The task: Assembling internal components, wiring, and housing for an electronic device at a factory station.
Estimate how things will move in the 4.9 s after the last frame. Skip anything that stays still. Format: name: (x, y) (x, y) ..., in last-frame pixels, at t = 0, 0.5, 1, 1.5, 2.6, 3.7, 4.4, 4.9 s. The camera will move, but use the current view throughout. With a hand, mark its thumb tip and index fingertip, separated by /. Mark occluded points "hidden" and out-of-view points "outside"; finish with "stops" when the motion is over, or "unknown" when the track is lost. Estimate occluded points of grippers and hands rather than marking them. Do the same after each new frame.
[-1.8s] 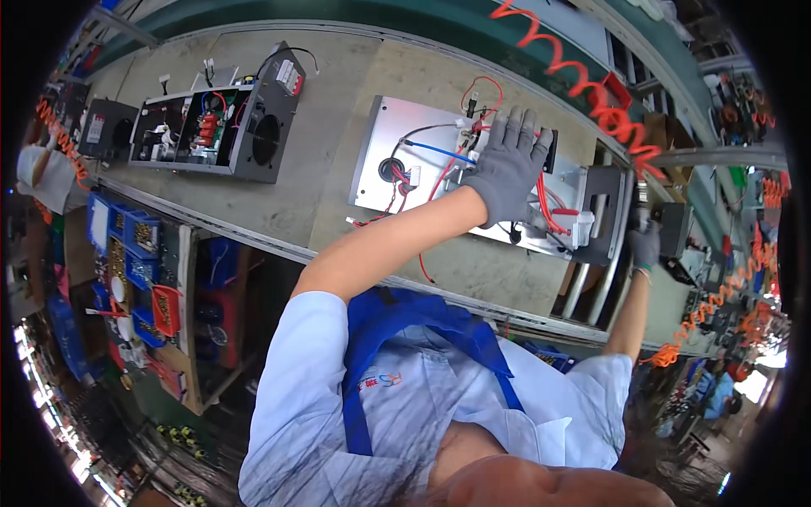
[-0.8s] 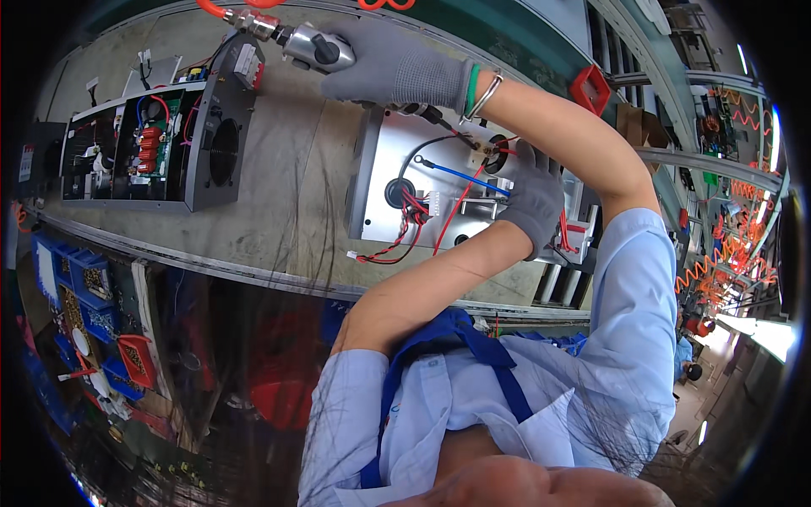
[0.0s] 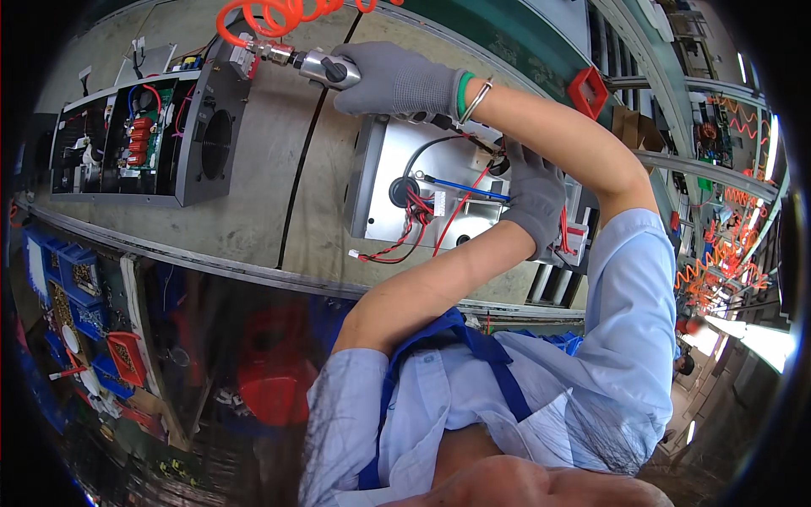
pneumatic screwdriver with orange coiled hose: (361, 81) (372, 25) (646, 198) (500, 250) hidden hidden (508, 273) (508, 273)
metal device chassis with silver top plate: (466, 193) (466, 193) (466, 193) (466, 193) (504, 212) (476, 194) stops
black terminal block with red wires: (569, 176) (569, 176) (569, 176) (550, 168) (557, 168) stops
left hand: (546, 198)/(548, 158) (543, 222)/(548, 173) (538, 221)/(561, 167) (538, 190)/(521, 151) (501, 189)/(498, 150) (120, 367)/(117, 362) (80, 327)/(79, 327) (67, 341)/(66, 333)
right hand: (341, 106)/(339, 77) (382, 57)/(361, 14) (628, 198)/(639, 184) (493, 257)/(508, 251) (532, 271)/(538, 258) (198, 309)/(187, 295) (206, 348)/(201, 330) (226, 354)/(222, 337)

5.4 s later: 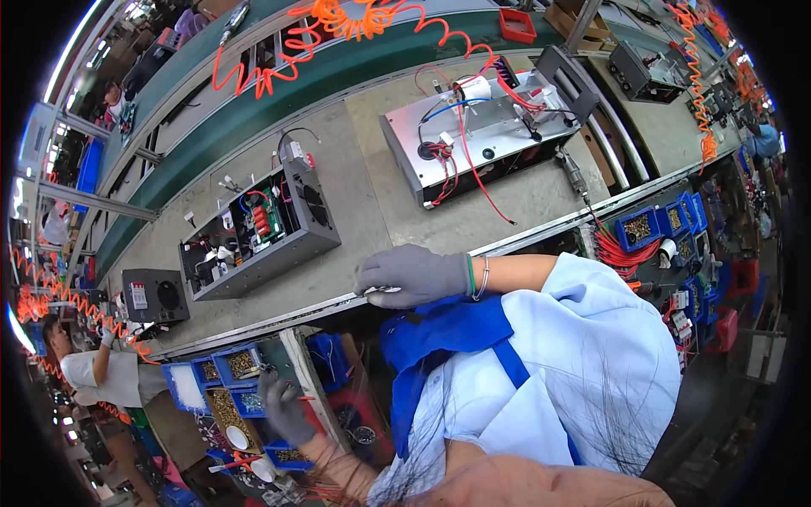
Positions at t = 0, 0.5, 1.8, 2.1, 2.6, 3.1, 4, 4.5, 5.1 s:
black terminal block with red wires: (506, 72) (506, 72) (495, 83) (494, 86) (496, 87) (494, 89) (497, 88) (485, 91) (485, 109)
left hand: (274, 380)/(270, 368) (498, 130)/(495, 155) (494, 75)/(477, 84) (492, 82)/(483, 87) (492, 78)/(482, 79) (491, 80)/(482, 80) (494, 77)/(485, 78) (487, 83)/(479, 84) (490, 101)/(472, 102)
right hand: (376, 303)/(364, 292) (510, 158)/(513, 148) (504, 85)/(510, 86) (505, 87)/(510, 85) (504, 85)/(510, 84) (507, 90)/(515, 93) (514, 88)/(517, 90) (517, 104)/(514, 106) (606, 110)/(607, 98)

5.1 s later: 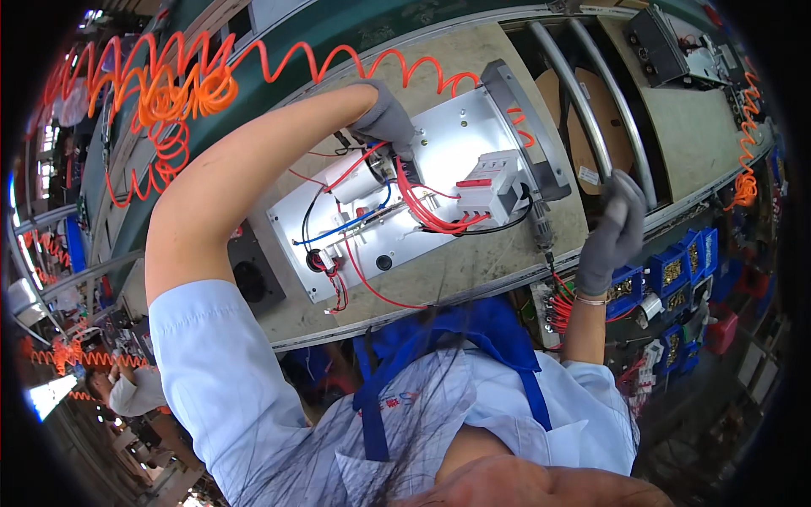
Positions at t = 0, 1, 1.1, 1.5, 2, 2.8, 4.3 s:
pneumatic screwdriver with orange coiled hose: (541, 228) (496, 225) (335, 240) (274, 217) (289, 177) (321, 183) (309, 198)
black terminal block with red wires: (405, 167) (432, 156) (426, 157) (433, 158) (435, 156) (438, 158) (386, 166)
left hand: (409, 161)/(387, 158) (426, 147)/(410, 148) (423, 149)/(408, 150) (424, 145)/(414, 143) (419, 144)/(417, 142) (429, 149)/(425, 142) (321, 129)/(350, 123)
right hand: (596, 196)/(606, 171) (640, 218)/(646, 49) (462, 208)/(420, 64) (380, 168)/(298, 25) (352, 146)/(322, 106) (370, 152)/(367, 101) (478, 116)/outside

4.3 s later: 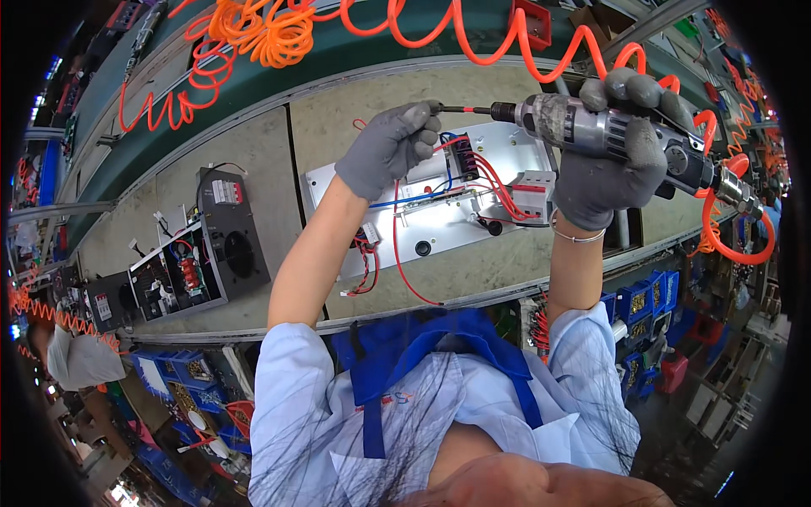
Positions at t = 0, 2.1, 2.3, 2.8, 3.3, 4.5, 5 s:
pneumatic screwdriver with orange coiled hose: (602, 133) (492, 66) (577, 127) (516, 140) (506, 132) (542, 96) (636, 145)
black terminal block with red wires: (464, 156) (463, 149) (464, 151) (457, 156) hidden (455, 152) (404, 213)
left hand: (419, 104)/(438, 110) (473, 212)/(464, 179) (463, 213)/(460, 185) (453, 208)/(454, 190) (450, 209)/(448, 182) (460, 202)/(459, 177) (332, 290)/(299, 279)
right hand: (637, 135)/(675, 101) (467, 59)/(468, 29) (535, 99)/(550, 62) (481, 138)/(501, 93) (466, 140)/(482, 99) (519, 121)/(518, 82) (616, 143)/(617, 136)

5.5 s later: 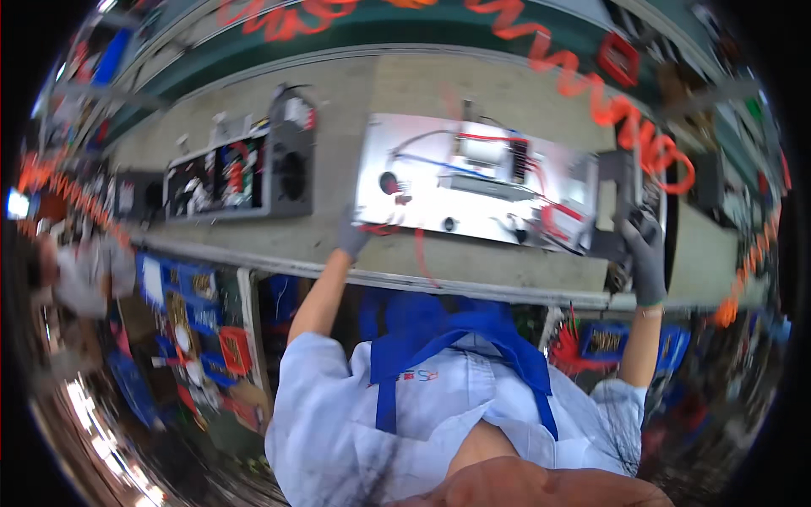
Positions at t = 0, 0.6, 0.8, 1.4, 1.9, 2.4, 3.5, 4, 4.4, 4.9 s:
pneumatic screwdriver with orange coiled hose: (644, 228) (578, 243) (563, 247) (562, 242) (562, 242) (562, 242) (562, 242) hidden hidden hidden
metal device chassis with silver top plate: (488, 181) (456, 205) (456, 205) (456, 205) (456, 205) (450, 200) stops
white circuit breaker with red wires: (564, 224) (564, 224) (564, 224) (585, 177) (549, 192) (539, 202) (532, 223) (544, 239) (553, 237) (553, 237)
left hand: (374, 218)/(371, 204) (402, 268)/(399, 252) (468, 259)/(488, 245) (524, 133)/(527, 126) (558, 205)/(561, 192) (551, 216)/(533, 176) (536, 231)/(532, 205) (530, 260)/(517, 219) (247, 321)/(238, 315) (245, 347)/(246, 339)
right hand: (625, 223)/(623, 216) (554, 211)/(561, 209) (559, 208)/(567, 197) (572, 218)/(610, 165) (542, 276)/(593, 223) (502, 282)/(535, 255) (502, 279)/(521, 259) (518, 289)/(536, 273) (427, 297)/(434, 283) (328, 315)/(334, 299)

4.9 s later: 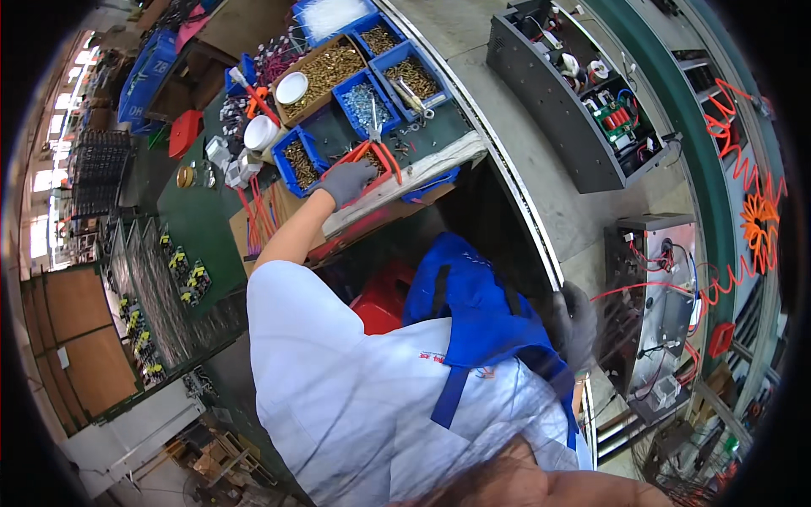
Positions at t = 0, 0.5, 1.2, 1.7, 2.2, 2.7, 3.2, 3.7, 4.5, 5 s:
pneumatic screwdriver with orange coiled hose: hidden hidden hidden hidden (647, 375) (669, 491) (659, 491) (649, 471) (652, 443) (665, 463)
white circuit breaker with red wires: (664, 393) (664, 393) (664, 393) (664, 393) (664, 393) (664, 393) (664, 393) (669, 389) (665, 372) (675, 393)
left hand: (364, 182)/(374, 177) (358, 183)/(370, 175) (345, 159)/(349, 154) (595, 260)/(601, 255) (676, 391)/(665, 386) (680, 392)/(676, 390) (682, 406)/(666, 403) (676, 377)/(660, 379) (667, 368)/(655, 370) (670, 395)/(664, 393)
right hand: (560, 297)/(568, 288) (550, 294)/(559, 284) (556, 323)/(565, 312) (614, 402)/(622, 405) (629, 373)/(637, 369) (662, 487)/(673, 484) (649, 485)/(659, 485) (645, 457)/(649, 459) (643, 445)/(647, 440) (669, 458)/(677, 450)

